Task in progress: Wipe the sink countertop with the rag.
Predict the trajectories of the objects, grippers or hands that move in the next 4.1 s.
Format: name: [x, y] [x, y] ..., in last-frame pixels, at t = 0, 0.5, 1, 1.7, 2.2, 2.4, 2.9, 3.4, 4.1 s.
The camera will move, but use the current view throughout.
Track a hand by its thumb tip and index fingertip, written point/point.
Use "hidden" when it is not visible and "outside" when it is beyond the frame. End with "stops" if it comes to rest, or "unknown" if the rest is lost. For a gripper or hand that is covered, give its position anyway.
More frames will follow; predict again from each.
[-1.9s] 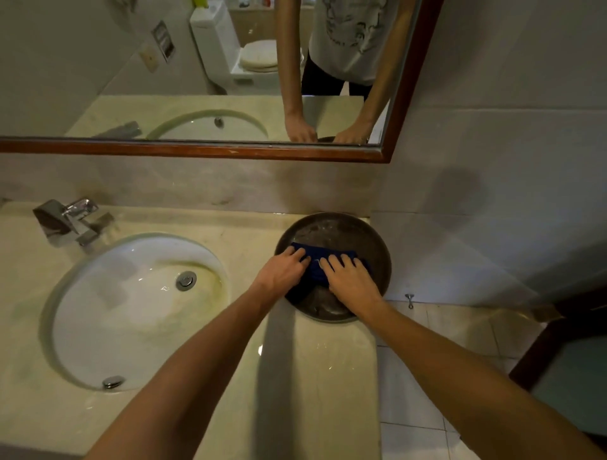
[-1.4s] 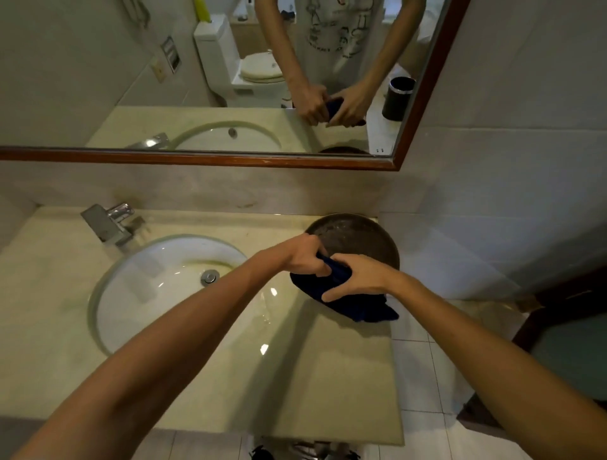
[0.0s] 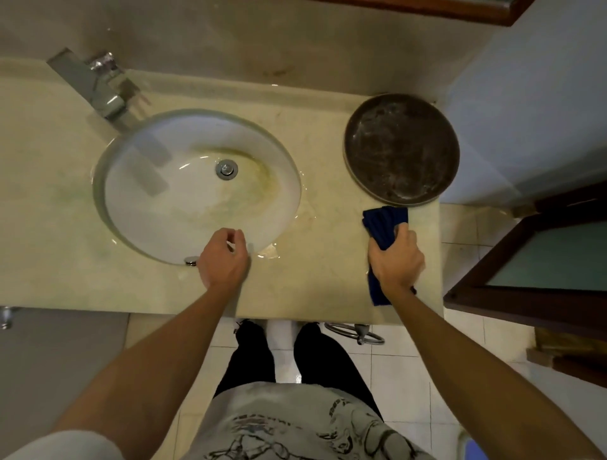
dark blue rag: [387, 251] [242, 216] [422, 243] [333, 269] [202, 239] [285, 240] [299, 291] [204, 236] [301, 193]
left hand: [237, 232]/[239, 237] [210, 226]/[217, 227] [220, 229]/[231, 238] [192, 213]/[206, 231] [154, 205]/[173, 215] [187, 229]/[188, 244] [182, 231]/[181, 251] [171, 224]/[175, 241] [176, 228]/[179, 246]
right hand: [375, 239]/[393, 238] [234, 205]/[242, 202] [409, 239]/[424, 234] [322, 267]/[336, 267] [196, 229]/[207, 226] [280, 233]/[291, 231] [290, 283]/[302, 284] [206, 219]/[215, 217] [296, 179]/[302, 176]

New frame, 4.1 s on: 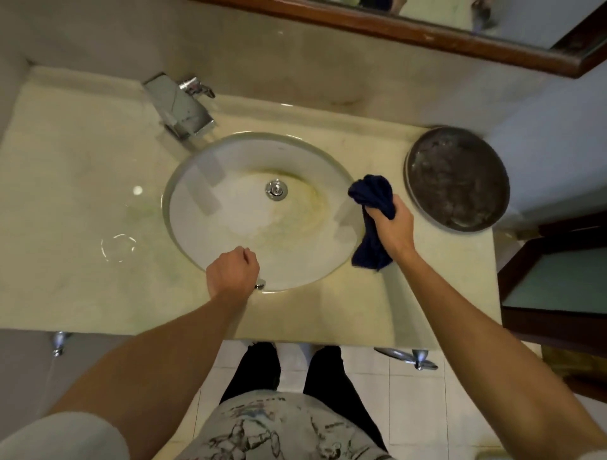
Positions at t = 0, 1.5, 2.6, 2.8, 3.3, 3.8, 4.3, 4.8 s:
dark blue rag: [374, 220] [362, 188] [381, 227] [386, 257] [381, 253] [386, 235] [372, 114] [316, 134]
right hand: [371, 207]/[374, 204] [360, 197]/[364, 179] [401, 223]/[389, 221] [381, 282]/[376, 289] [375, 271]/[386, 241] [398, 213]/[379, 221] [361, 130]/[373, 123] [328, 142]/[312, 122]

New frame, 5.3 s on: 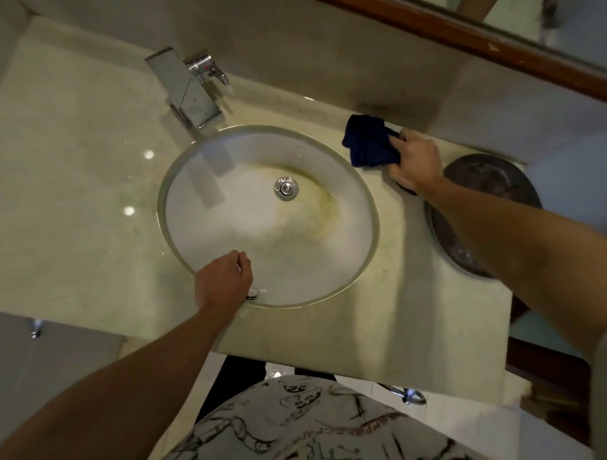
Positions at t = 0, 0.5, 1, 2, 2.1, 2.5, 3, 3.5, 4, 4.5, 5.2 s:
dark blue rag: [379, 147] [380, 248] [455, 302] [389, 275] [380, 290] [279, 305] [294, 272] [416, 278] [390, 188] [347, 144] [242, 174]
left hand: [240, 254]/[237, 274] [238, 254]/[236, 272] [238, 254]/[233, 272] [239, 255]/[236, 269] [239, 255]/[236, 269] [238, 246]/[241, 268] [233, 244]/[241, 252] [241, 245]/[241, 265] [247, 247]/[243, 271] [247, 247]/[243, 269] [260, 156]/[246, 157]
right hand: [390, 163]/[391, 149] [380, 263]/[378, 236] [453, 324]/[466, 297] [382, 296]/[400, 278] [371, 310]/[389, 292] [263, 321]/[282, 296] [296, 261]/[293, 260] [414, 282]/[419, 285] [393, 184]/[396, 178] [344, 151]/[347, 142] [249, 202]/[243, 175]

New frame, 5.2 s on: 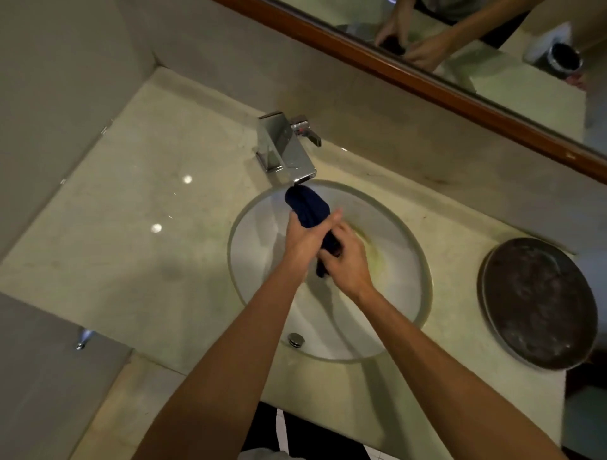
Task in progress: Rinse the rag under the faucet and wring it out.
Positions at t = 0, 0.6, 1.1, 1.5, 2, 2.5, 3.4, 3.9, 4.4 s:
dark blue rag: [316, 224] [296, 207] [294, 208] [307, 238] [307, 235] [289, 217] [300, 220] [317, 243] [333, 260]
left hand: [341, 213]/[321, 209] [303, 217]/[297, 200] [294, 215]/[298, 208] [303, 232]/[309, 220] [320, 217]/[304, 215] [300, 217]/[287, 213] [306, 207]/[295, 191] [322, 216]/[326, 198] [339, 208]/[340, 209]
right hand: [316, 251]/[315, 225] [311, 144]/[314, 134] [333, 195]/[326, 210] [295, 215]/[291, 222] [296, 245]/[313, 217] [283, 222]/[285, 211] [332, 163]/[337, 135] [316, 203]/[301, 215] [334, 256]/[309, 262]

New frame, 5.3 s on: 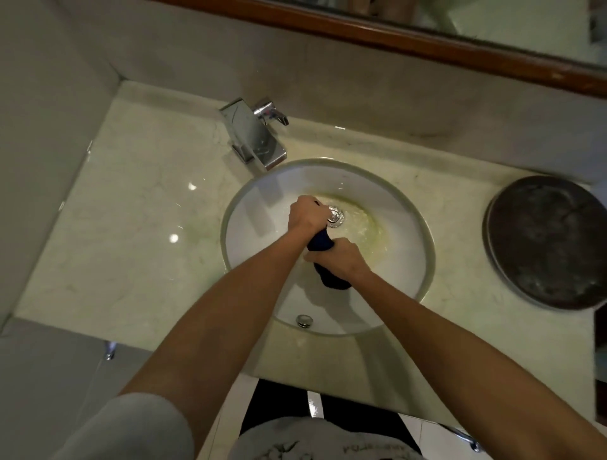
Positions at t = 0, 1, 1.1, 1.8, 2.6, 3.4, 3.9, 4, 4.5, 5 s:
dark blue rag: [322, 245] [331, 236] [325, 235] [311, 248] [305, 250] [301, 235] [318, 251] [317, 249] [341, 225] [342, 231]
left hand: [316, 208]/[320, 215] [309, 203]/[322, 212] [310, 195]/[324, 206] [319, 214]/[320, 227] [307, 221]/[308, 228] [301, 190]/[304, 195] [324, 219]/[326, 224] [322, 215]/[323, 220] [323, 201]/[318, 199] [326, 213]/[318, 214]
right hand: [307, 258]/[319, 259] [325, 250]/[305, 256] [319, 249]/[296, 255] [294, 262]/[301, 266] [298, 275]/[311, 259] [291, 258]/[294, 261] [306, 269]/[309, 266] [302, 264]/[310, 259] [339, 251]/[353, 237] [331, 253]/[339, 246]

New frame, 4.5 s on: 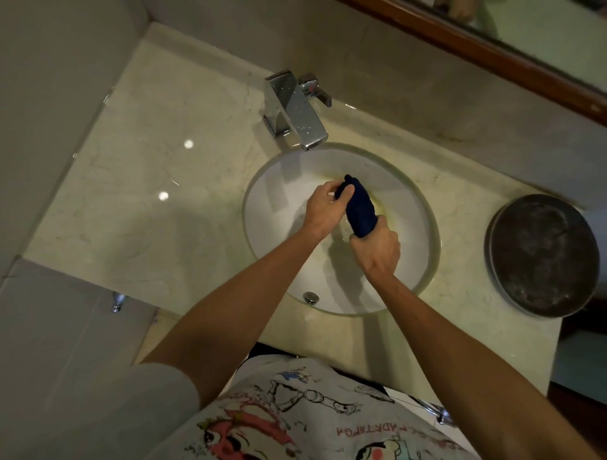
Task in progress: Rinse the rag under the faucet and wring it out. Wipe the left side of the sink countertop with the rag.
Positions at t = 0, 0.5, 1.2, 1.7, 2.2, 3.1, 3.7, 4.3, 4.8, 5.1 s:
dark blue rag: [361, 213] [366, 220] [363, 213] [372, 237] [378, 256] [244, 205] [176, 50] [199, 55] [192, 50] [191, 51]
left hand: [349, 188]/[341, 184] [354, 201]/[345, 200] [359, 176]/[353, 171] [356, 220]/[336, 189] [349, 280]/[352, 231] [208, 183]/[213, 177] [121, 16]/[105, 24] [185, 75]/[190, 46] [192, 65]/[193, 42] [225, 93]/[234, 86]
right hand: [355, 237]/[369, 227] [353, 240]/[360, 233] [359, 223]/[360, 207] [402, 226]/[422, 205] [400, 279]/[406, 238] [286, 183]/[284, 190] [202, 8]/[252, 30] [263, 85]/[280, 75] stops

